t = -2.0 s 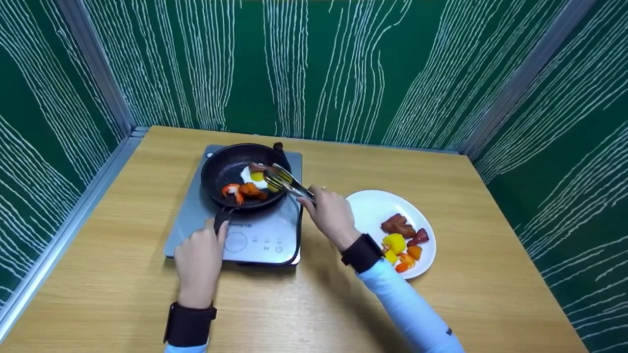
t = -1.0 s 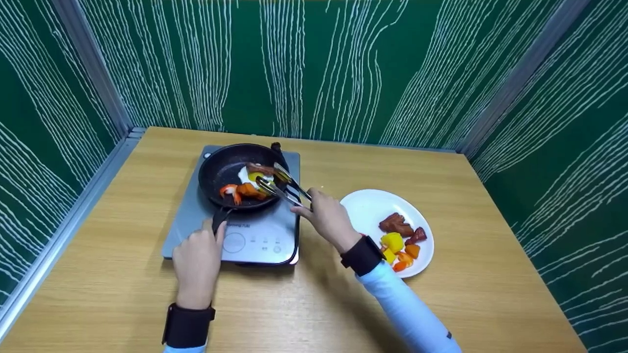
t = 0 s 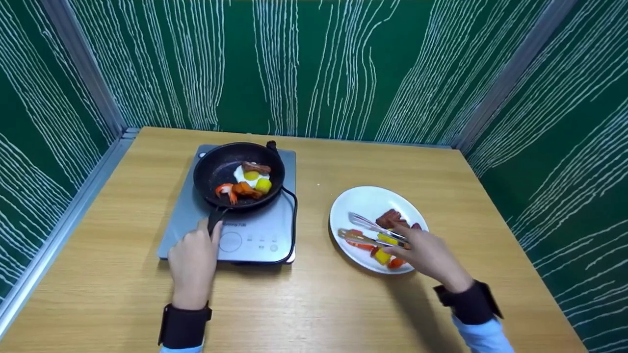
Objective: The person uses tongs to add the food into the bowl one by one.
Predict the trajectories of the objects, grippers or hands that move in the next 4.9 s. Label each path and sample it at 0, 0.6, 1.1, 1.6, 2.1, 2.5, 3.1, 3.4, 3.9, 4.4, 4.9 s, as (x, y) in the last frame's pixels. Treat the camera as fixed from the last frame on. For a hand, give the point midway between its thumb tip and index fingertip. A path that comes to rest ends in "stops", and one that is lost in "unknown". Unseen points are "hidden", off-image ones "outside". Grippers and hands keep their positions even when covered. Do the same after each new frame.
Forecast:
metal tongs: (373, 232) (381, 238) (381, 237) (380, 233) (364, 213) (309, 189) (268, 191) (266, 192) (267, 193) (268, 193) (276, 197)
orange shrimp: (354, 238) (354, 238) (354, 232) (353, 226) (335, 204) (279, 180) (240, 186) (238, 187) (238, 191) stops
right hand: (397, 240) (407, 246) (407, 245) (407, 244) (386, 227) (337, 201) (297, 202) (292, 201) (295, 203) (295, 204) (305, 209)

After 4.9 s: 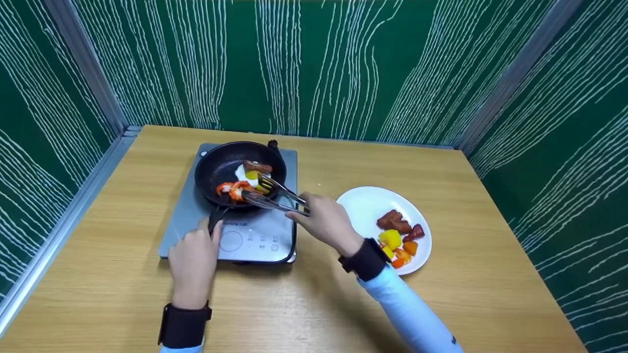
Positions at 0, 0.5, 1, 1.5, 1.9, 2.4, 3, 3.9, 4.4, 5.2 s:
metal tongs: (277, 197) (331, 217) (395, 240) (409, 250) (410, 250) (409, 249) (393, 219) (293, 172) (286, 173) (290, 183)
large yellow corn piece: (390, 238) (390, 238) (390, 238) (390, 238) (392, 239) (392, 238) (371, 213) (273, 169) (271, 173) (269, 174)
right hand: (306, 209) (355, 231) (418, 252) (436, 265) (435, 265) (434, 264) (417, 235) (318, 180) (313, 183) (317, 195)

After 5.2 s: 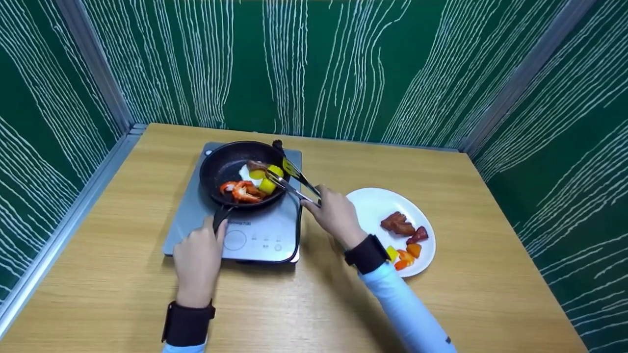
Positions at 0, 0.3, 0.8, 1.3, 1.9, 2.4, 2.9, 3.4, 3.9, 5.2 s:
metal tongs: (294, 183) (300, 190) (342, 199) (386, 243) (384, 250) (384, 247) (369, 224) (314, 182) (275, 175) (273, 181)
striped pork belly piece: (377, 247) (377, 247) (377, 247) (377, 247) (371, 243) (369, 241) (352, 216) (298, 173) (259, 169) (257, 176)
right hand: (321, 195) (325, 205) (367, 215) (413, 259) (411, 265) (408, 262) (392, 237) (340, 194) (303, 186) (301, 193)

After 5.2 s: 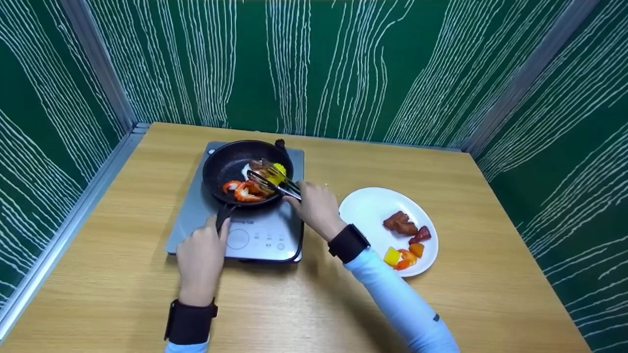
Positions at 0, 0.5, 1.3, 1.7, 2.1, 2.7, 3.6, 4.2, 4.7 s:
metal tongs: (276, 180) (277, 181) (292, 193) (314, 194) (366, 200) (413, 227) (423, 229) (405, 219) (363, 189)
brown pork rib piece: (406, 228) (406, 228) (406, 228) (406, 228) (406, 228) (406, 228) (408, 226) (386, 213) (344, 183)
right hand: (303, 192) (305, 196) (318, 207) (339, 210) (389, 214) (439, 243) (446, 246) (425, 233) (387, 205)

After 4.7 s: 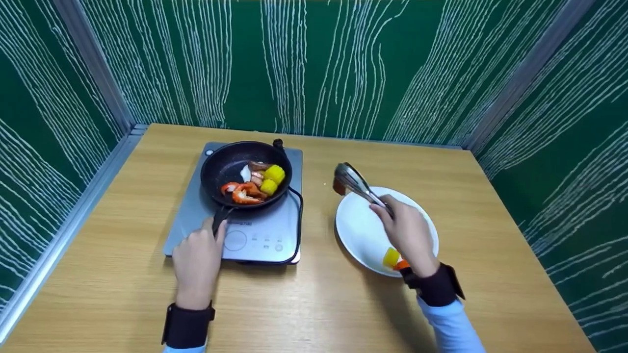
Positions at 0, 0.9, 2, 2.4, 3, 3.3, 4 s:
metal tongs: (361, 188) (278, 164) (257, 178) (253, 179) (252, 179) (253, 179) (295, 181)
brown pork rib piece: (341, 183) (256, 164) (230, 173) (227, 178) stops
right hand: (385, 205) (304, 177) (276, 180) (276, 184) (276, 184) (277, 185) (324, 191)

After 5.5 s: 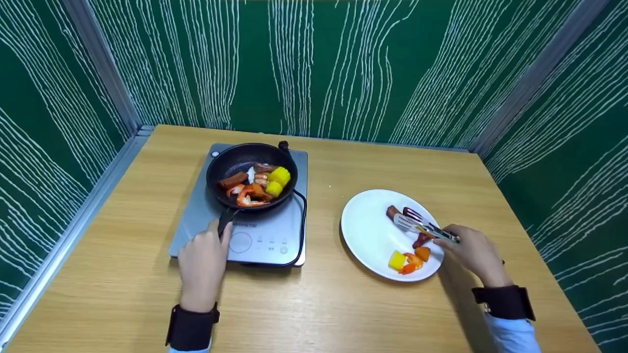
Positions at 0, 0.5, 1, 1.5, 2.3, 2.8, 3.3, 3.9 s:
metal tongs: (426, 227) (427, 225) (426, 224) (395, 203) (282, 170) (268, 168) stops
brown pork rib piece: (398, 216) (399, 212) (399, 209) (366, 187) (253, 158) (241, 159) (245, 164) (245, 164)
right hand: (448, 237) (448, 238) (447, 237) (417, 217) (309, 180) (289, 173) (289, 178) (291, 179)

